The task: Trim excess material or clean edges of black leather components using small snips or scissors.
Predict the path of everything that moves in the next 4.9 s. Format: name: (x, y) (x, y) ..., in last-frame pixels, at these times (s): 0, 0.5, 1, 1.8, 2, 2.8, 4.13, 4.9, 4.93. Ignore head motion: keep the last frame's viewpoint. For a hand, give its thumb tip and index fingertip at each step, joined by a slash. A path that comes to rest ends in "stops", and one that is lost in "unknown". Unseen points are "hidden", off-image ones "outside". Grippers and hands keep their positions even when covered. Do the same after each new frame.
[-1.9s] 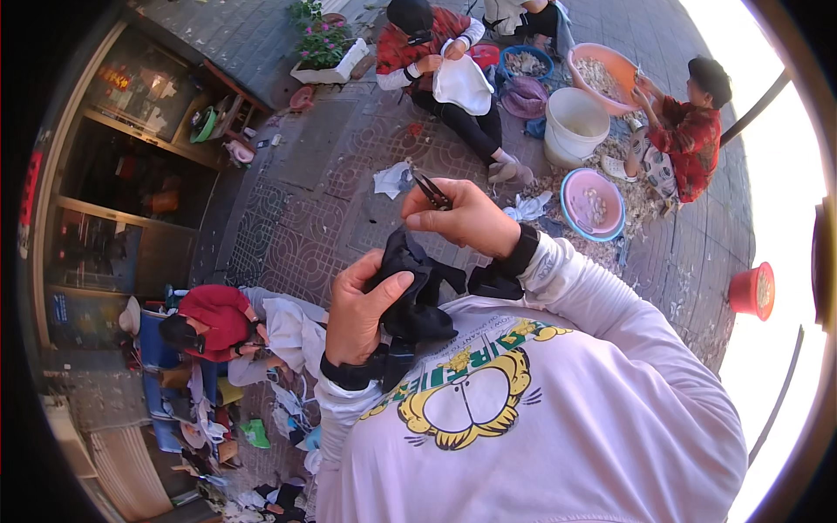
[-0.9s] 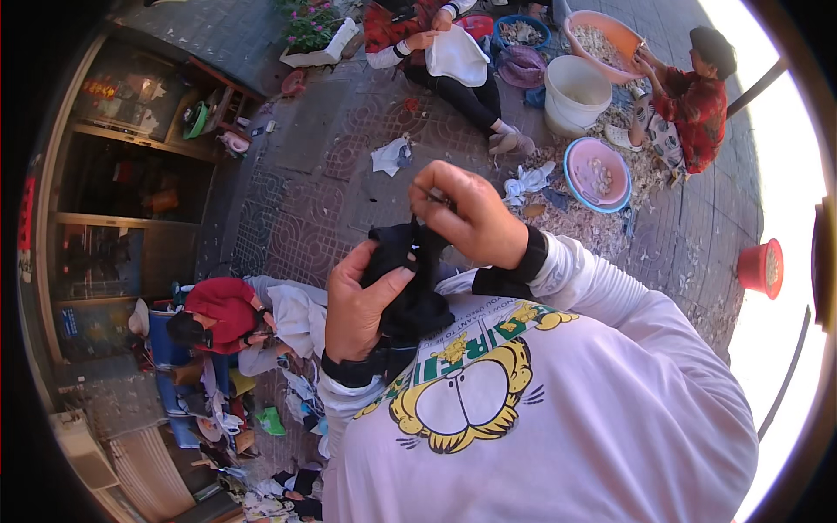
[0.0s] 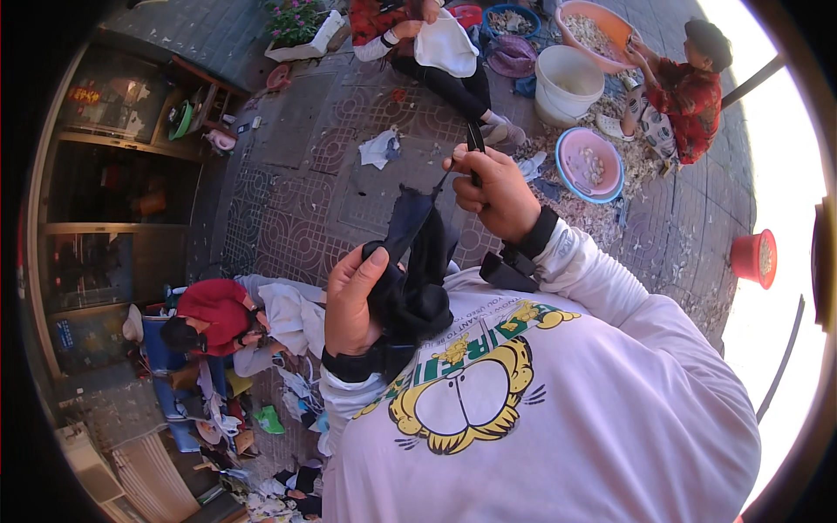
black leather piece: (413, 272) (414, 270) (439, 272) (406, 304) (407, 325) (416, 386) (406, 383) stops
small black thread snips: (476, 146) (477, 141) (457, 214) (384, 271) (381, 297) (387, 356) (362, 334) (377, 329) (377, 329)
left hand: (375, 247)/(387, 254) (369, 244)/(392, 249) (420, 224)/(427, 231) (371, 290)/(373, 275) (365, 318)/(372, 303) (380, 381)/(389, 366) (373, 376)/(377, 359) stops
right hand: (464, 152)/(460, 153) (451, 162)/(452, 151) (442, 225)/(437, 219) (391, 273)/(368, 281) (387, 298)/(368, 309) (386, 365)/(380, 369) (367, 352)/(366, 350) (373, 342)/(371, 338) (373, 343)/(371, 339)

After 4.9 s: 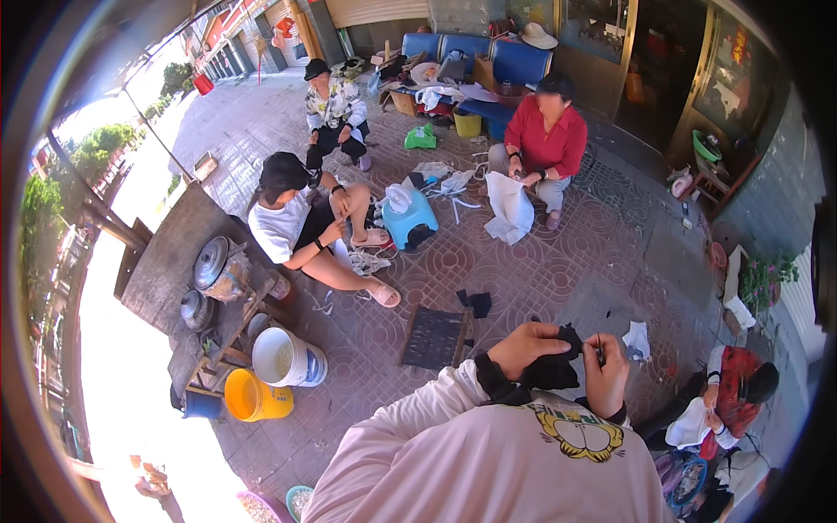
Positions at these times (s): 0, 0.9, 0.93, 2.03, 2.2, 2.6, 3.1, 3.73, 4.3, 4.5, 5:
black leather piece: (553, 362) (556, 344) (557, 344) (598, 361) (600, 363) (597, 360) (588, 354) (586, 351) (589, 361) stops
small black thread snips: (600, 353) (602, 349) (603, 350) (610, 377) (612, 379) (613, 375) (605, 362) (601, 353) (610, 372) (617, 370) (610, 381)
left hand: (567, 343)/(573, 345) (558, 333)/(568, 323) (558, 332)/(568, 322) (597, 364)/(609, 345) (597, 367)/(611, 349) (597, 360)/(610, 342) (589, 355)/(601, 340) (589, 356)/(599, 342) (591, 363)/(601, 346) (587, 359)/(598, 345) (587, 354)/(598, 339)
right hand: (589, 345)/(593, 344) (591, 345)/(599, 339) (591, 346)/(600, 340) (607, 389)/(614, 373) (609, 391)/(614, 375) (615, 388)/(615, 376) (611, 374)/(605, 364) (608, 366)/(600, 357) (618, 380)/(610, 366) (619, 383)/(614, 368) (598, 383)/(618, 364)

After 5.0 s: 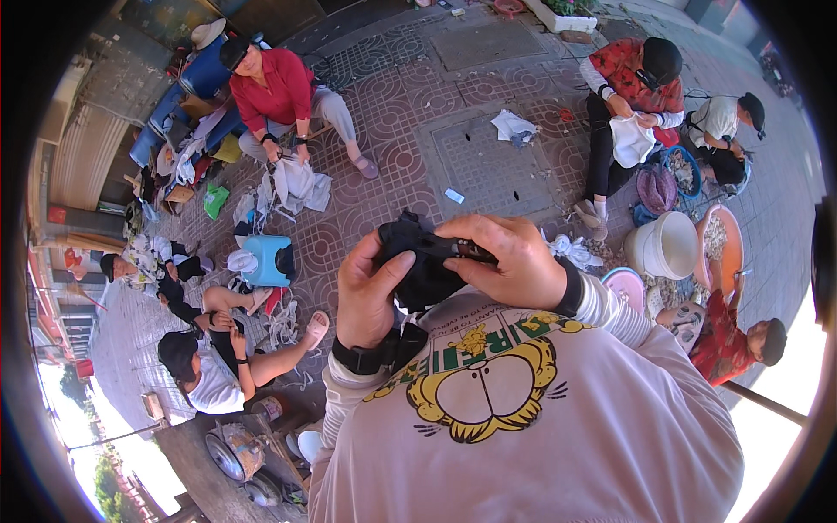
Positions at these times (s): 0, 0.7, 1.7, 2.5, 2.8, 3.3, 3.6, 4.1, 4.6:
black leather piece: (418, 259) (419, 249) (420, 243) (422, 263) (422, 262) (411, 256) (417, 252) (417, 247) (413, 243)
small black thread snips: (463, 250) (452, 244) (450, 238) (464, 240) (470, 235) (471, 242) (453, 241) (444, 238) (441, 235)
right hand: (456, 261)/(447, 232) (454, 256)/(445, 227) (458, 251)/(448, 223) (464, 252)/(457, 225) (465, 247)/(462, 221) (466, 253)/(459, 226) (454, 256)/(445, 235) (448, 250)/(443, 236) (445, 248)/(440, 234)

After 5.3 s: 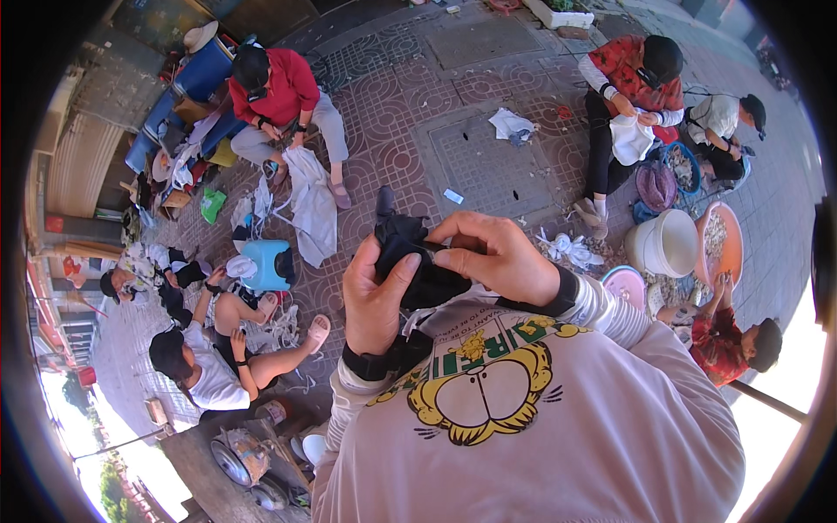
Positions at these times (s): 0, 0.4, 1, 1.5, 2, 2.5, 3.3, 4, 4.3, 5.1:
black leather piece: (409, 252) (407, 254) (403, 257) (401, 260) (400, 261) (406, 275) (420, 275) (406, 245) (414, 258) (425, 264)
small black thread snips: (434, 246) (435, 239) (420, 244) (420, 247) (430, 248) (426, 247) (449, 204) (444, 222) (448, 215) (474, 266)
right hand: (442, 260)/(437, 247) (441, 248)/(434, 234) (431, 255)/(425, 244) (430, 258)/(424, 247) (437, 256)/(431, 247) (416, 256)/(404, 231) (437, 226)/(441, 223) (432, 237)/(431, 233) (438, 240)/(437, 239) (466, 283)/(463, 255)

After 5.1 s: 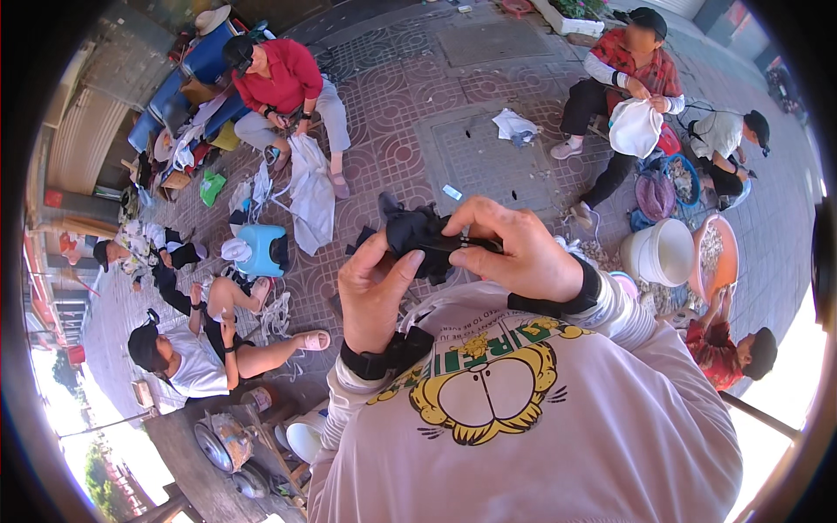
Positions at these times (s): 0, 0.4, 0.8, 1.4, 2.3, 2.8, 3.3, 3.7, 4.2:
black leather piece: (418, 239) (427, 243) (427, 242) (420, 227) (401, 235) (418, 231) (454, 251) (436, 275) (395, 293)
small black thread snips: (468, 243) (467, 244) (469, 242) (479, 223) (451, 211) (468, 215) (463, 214) (435, 219) (382, 260)
left hand: (419, 257)/(413, 222) (428, 262)/(424, 226) (426, 258)/(422, 224) (420, 246)/(410, 201) (369, 212)/(380, 205) (387, 210)/(401, 200) (443, 226)/(444, 221) (421, 246)/(423, 234) (384, 284)/(379, 273)
right hand: (460, 260)/(458, 231) (464, 259)/(461, 237) (462, 254)/(460, 236) (465, 239)/(464, 214) (440, 228)/(446, 217) (462, 231)/(456, 212) (461, 229)/(451, 208) (435, 242)/(442, 234) (391, 270)/(396, 261)

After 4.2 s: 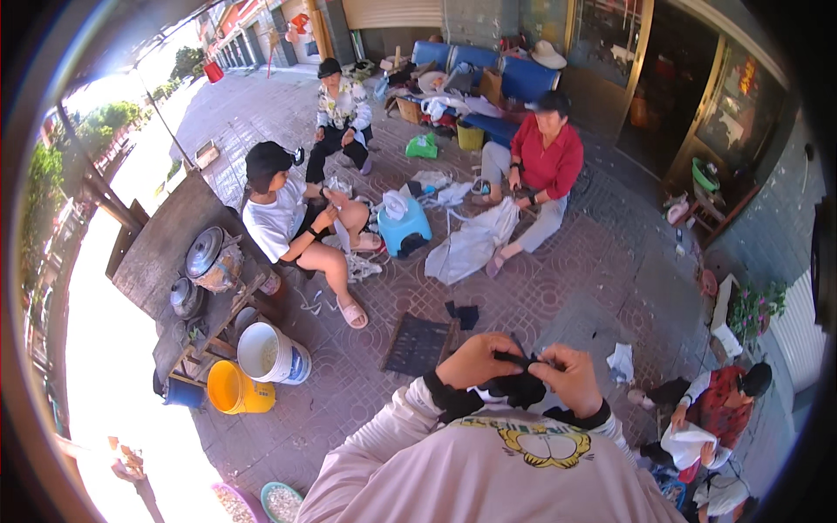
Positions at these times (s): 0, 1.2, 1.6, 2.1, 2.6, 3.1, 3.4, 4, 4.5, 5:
black leather piece: (515, 382) (495, 367) (502, 367) (508, 363) (506, 369) (508, 377) (507, 376) (498, 371) (504, 371) (507, 372)
small black thread snips: (535, 360) (522, 341) (555, 324) (581, 329) (561, 339) (562, 340) (559, 342) (534, 359) stops
left hand: (516, 371)/(520, 361) (501, 338)/(503, 336) (483, 358)/(482, 355) (474, 357)/(471, 352) (487, 351)/(494, 348) (497, 354)/(501, 358) (498, 349)/(504, 353) (501, 344)/(508, 342) (505, 341)/(512, 337) (505, 341)/(512, 336)
right hand: (534, 370)/(539, 368) (505, 360)/(511, 350) (544, 346)/(547, 339) (563, 346)/(568, 344) (547, 354)/(549, 350) (546, 354)/(550, 352) (544, 354)/(546, 354) (543, 363)/(534, 359) (532, 375)/(536, 363) (532, 372)/(535, 361)

